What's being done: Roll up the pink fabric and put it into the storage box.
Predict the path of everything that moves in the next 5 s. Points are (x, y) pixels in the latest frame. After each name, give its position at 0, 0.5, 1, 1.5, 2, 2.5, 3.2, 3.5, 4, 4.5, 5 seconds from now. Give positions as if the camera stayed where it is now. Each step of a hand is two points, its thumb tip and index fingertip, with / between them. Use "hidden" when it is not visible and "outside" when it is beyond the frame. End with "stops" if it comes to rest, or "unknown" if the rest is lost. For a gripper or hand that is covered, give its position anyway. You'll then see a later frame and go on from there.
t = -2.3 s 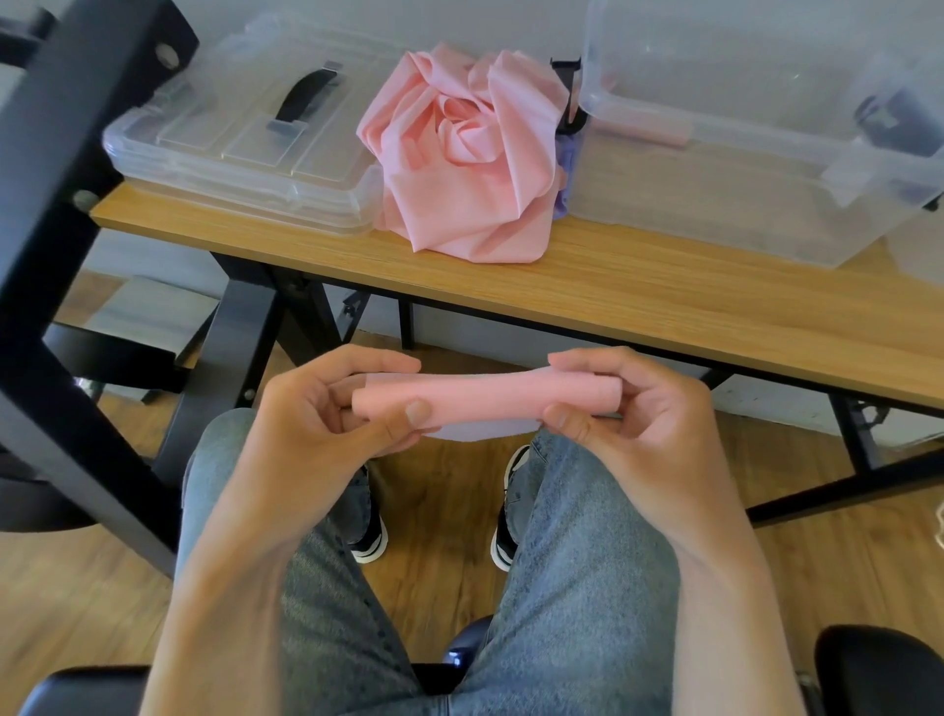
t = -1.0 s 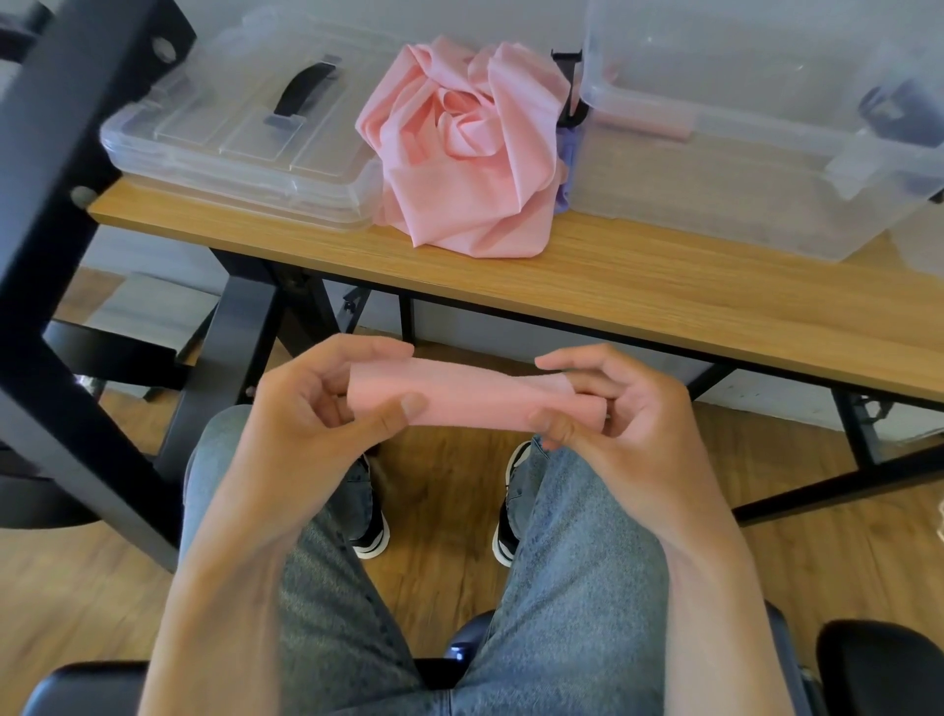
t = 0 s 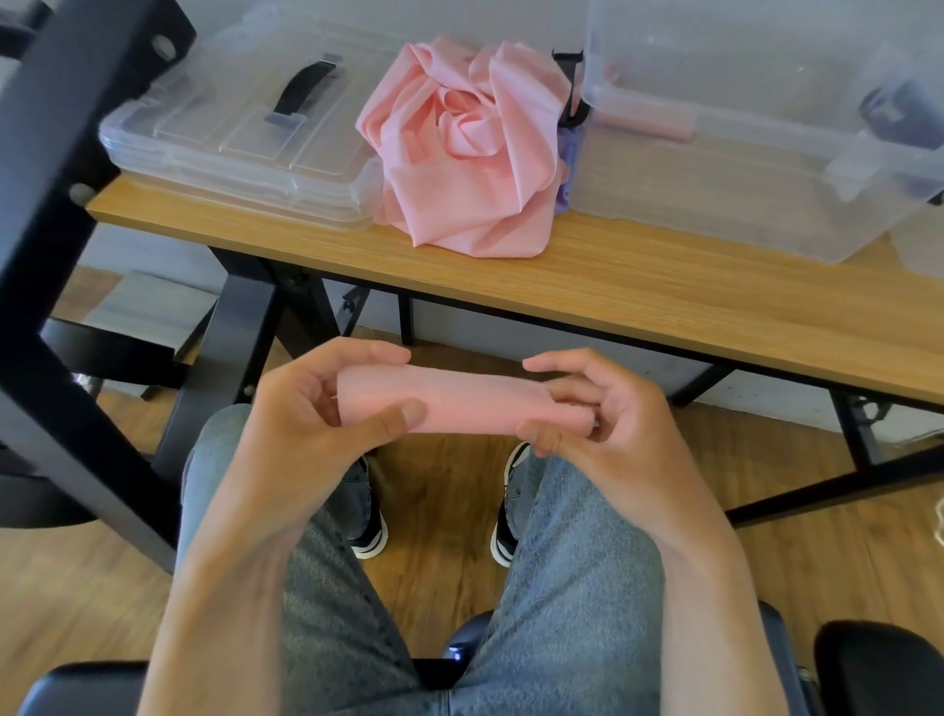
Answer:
pink fabric roll: (466, 402) (464, 405) (475, 408) (495, 407) (481, 415) (507, 416) (479, 428) (470, 414) (483, 422) (489, 396) (515, 243)
left hand: (410, 416)/(404, 357) (415, 428)/(415, 371) (432, 442)/(437, 394) (465, 462)/(465, 431) (480, 461)/(506, 447) (513, 451)/(536, 435) (484, 357)/(484, 314) (475, 336)/(465, 286) (496, 358)/(489, 308) (501, 335)/(483, 276) (498, 184)/(495, 187)
right hand: (520, 430)/(525, 372) (519, 427)/(524, 377) (520, 422)/(530, 368) (530, 417)/(565, 329) (493, 391)/(526, 321) (489, 363)/(458, 405) (426, 442)/(430, 442) (420, 438)/(439, 463) (438, 430)/(454, 457) (451, 400)/(444, 424) (522, 282)/(525, 262)

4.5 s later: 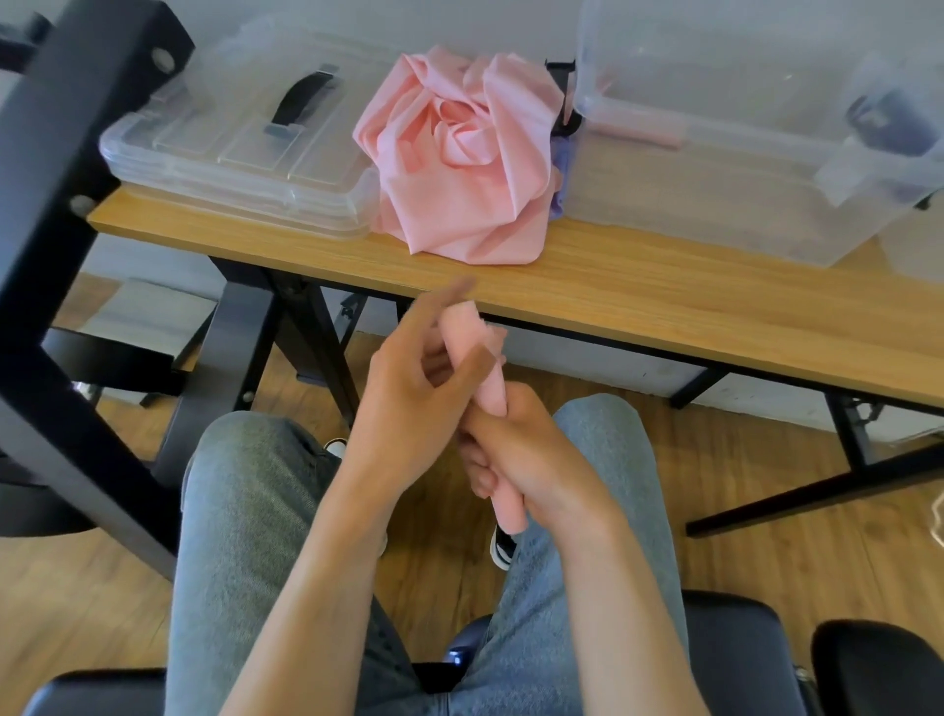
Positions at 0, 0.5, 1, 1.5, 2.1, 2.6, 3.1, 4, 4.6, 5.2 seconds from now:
pink fabric roll: (485, 402) (513, 249) (667, 45) (721, 1) (661, 107) (651, 108) (660, 99) stops
long pink fabric strip: (459, 146) (459, 146) (459, 146) (459, 146) (459, 146) (459, 146) (459, 146) (468, 140) (483, 120) (476, 34)
left hand: (497, 342)/(479, 285) (492, 195)/(489, 198) (593, 68)/(593, 40) outside (612, 107)/(617, 101) (606, 112)/(619, 91) (624, 48)/(631, 58) (496, 129)/(470, 143) (536, 71)/(535, 80) outside
right hand: (448, 406)/(441, 430) (516, 290)/(519, 271) (714, 75)/(732, 51) (751, 24)/(760, 25) (684, 129)/(687, 128) (674, 132)/(679, 125) (664, 63)/(676, 70) (505, 116)/(536, 133) (558, 24)/(548, 32) outside/(462, 31)

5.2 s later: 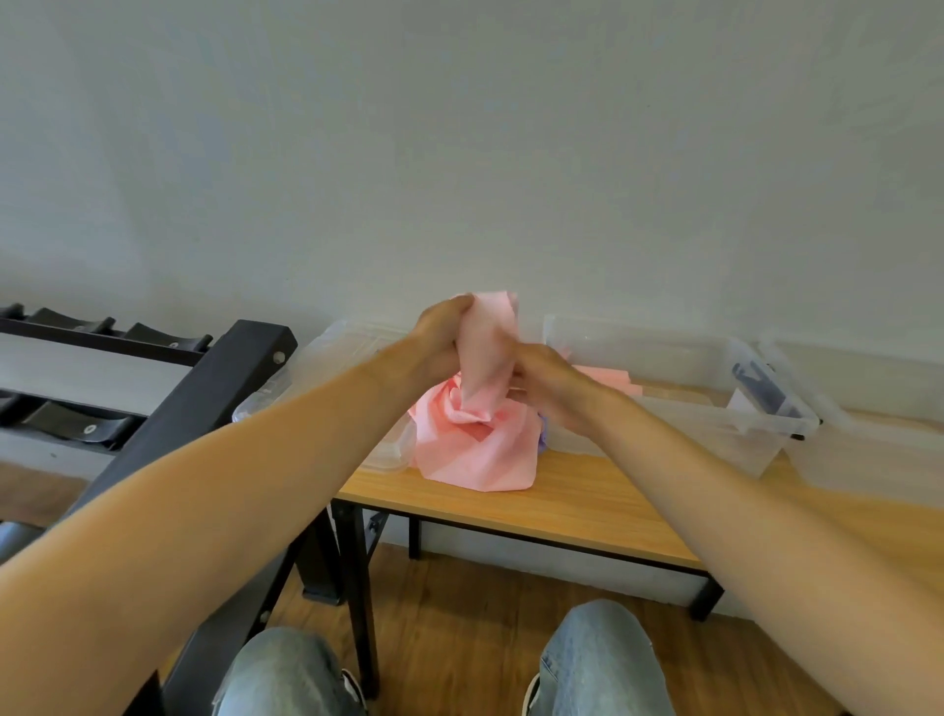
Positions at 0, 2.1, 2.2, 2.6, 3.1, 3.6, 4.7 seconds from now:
long pink fabric strip: (481, 369) hidden hidden hidden (512, 372) (509, 407) (503, 392)

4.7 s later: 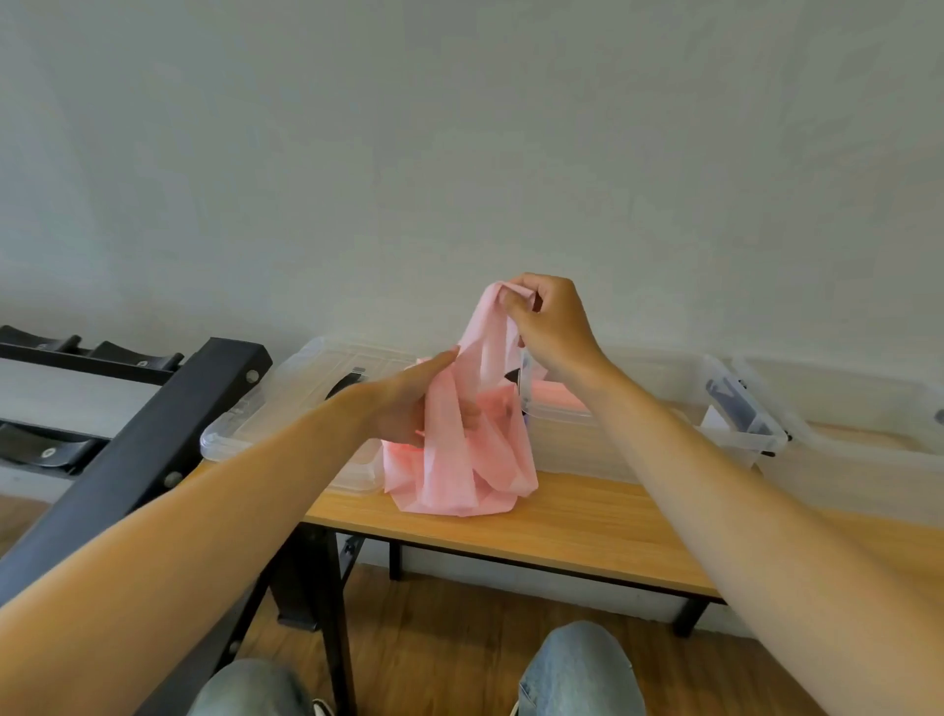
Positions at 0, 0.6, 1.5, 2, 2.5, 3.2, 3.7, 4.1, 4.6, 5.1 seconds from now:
long pink fabric strip: (475, 413) (467, 449) (454, 495) (451, 515) (451, 524) (457, 522) (457, 517) (457, 518) (460, 522) (468, 543)
left hand: (460, 350)/(474, 409) (509, 333)/(502, 295) (406, 442)/(422, 433) (417, 611)/(410, 569) (411, 615)/(413, 593) (410, 605)/(410, 587) (420, 626)/(420, 586) (431, 631)/(425, 618) (436, 653)/(427, 595) outside
right hand: (510, 295)/(507, 319) (489, 276)/(491, 331) (527, 445)/(515, 442) (538, 601)/(529, 571) (543, 587)/(542, 591) (563, 585)/(555, 581) (546, 593)/(544, 556) (558, 594)/(553, 597) (558, 603)/(555, 557) (583, 697)/(576, 679)

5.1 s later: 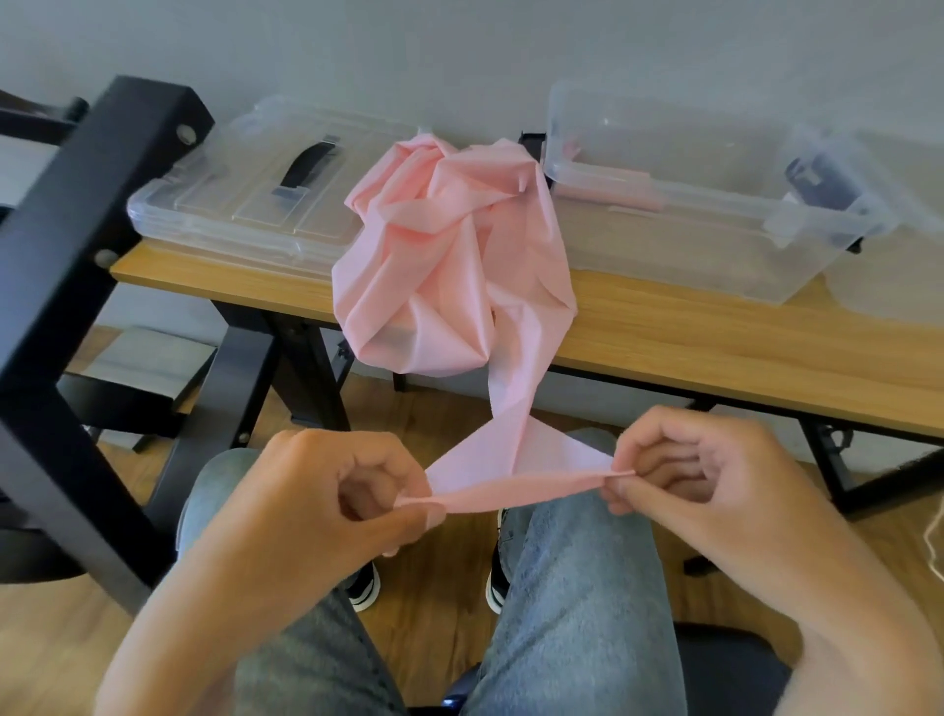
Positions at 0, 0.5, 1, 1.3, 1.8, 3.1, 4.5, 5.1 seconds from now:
long pink fabric strip: (472, 317) (521, 490) (463, 406) (445, 453) (445, 455) (451, 460) (447, 434) (437, 415)
left hand: (447, 519)/(440, 510) outside (386, 453)/(379, 435) (374, 420)/(370, 402) (394, 446)/(400, 401) (409, 456)/(408, 439) (398, 420)/(392, 406) (392, 427)/(394, 406)
right hand: (605, 488)/(604, 470) (737, 683)/(739, 658) (626, 435)/(626, 422) (631, 397)/(615, 400) (575, 418)/(567, 389) (572, 435)/(582, 433) (563, 416)/(564, 410) (530, 394)/(525, 368)

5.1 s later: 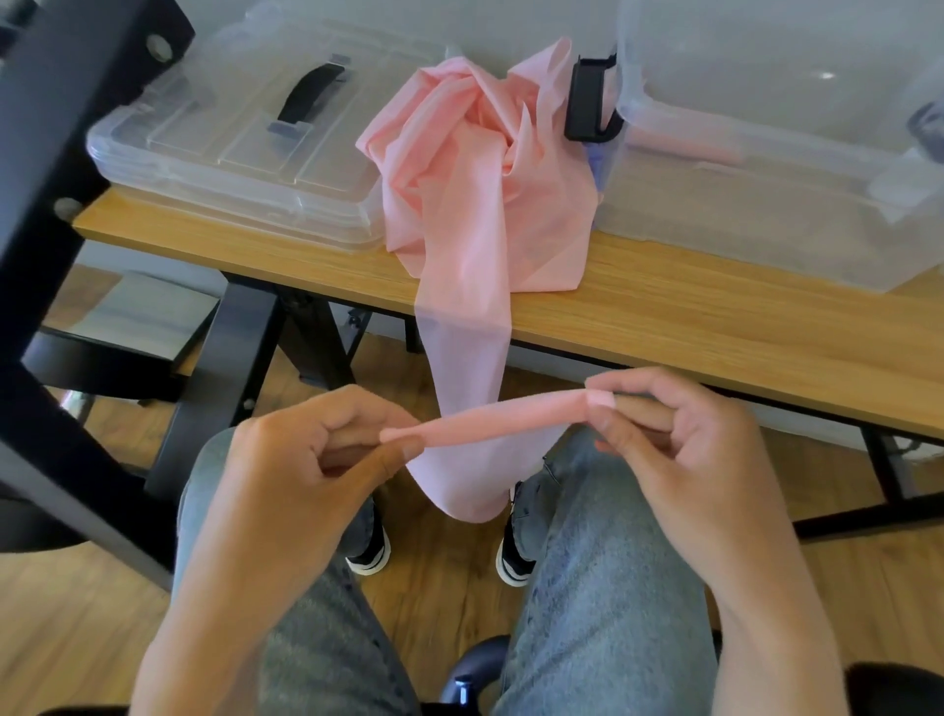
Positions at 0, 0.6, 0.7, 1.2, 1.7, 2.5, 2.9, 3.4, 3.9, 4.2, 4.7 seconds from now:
long pink fabric strip: (475, 435) (487, 436) (488, 439) (485, 438) (488, 441) (484, 436) (487, 439) stops
left hand: (419, 452)/(422, 424) (417, 433)/(408, 405) (424, 447)/(414, 382) (423, 438)/(421, 413) (421, 454)/(414, 377) (418, 449)/(421, 402) (418, 449)/(419, 415) (416, 446)/(415, 411) (435, 459)/(432, 434) (418, 438)/(418, 417) (424, 455)/(419, 430)
right hand: (590, 413)/(587, 379) (625, 414)/(617, 407) (619, 411)/(619, 378) (605, 418)/(607, 414) (625, 421)/(630, 364) (622, 430)/(613, 414) (605, 430)/(594, 403) (620, 411)/(612, 396) (617, 417)/(610, 414) (627, 415)/(617, 406) (608, 426)/(601, 416)

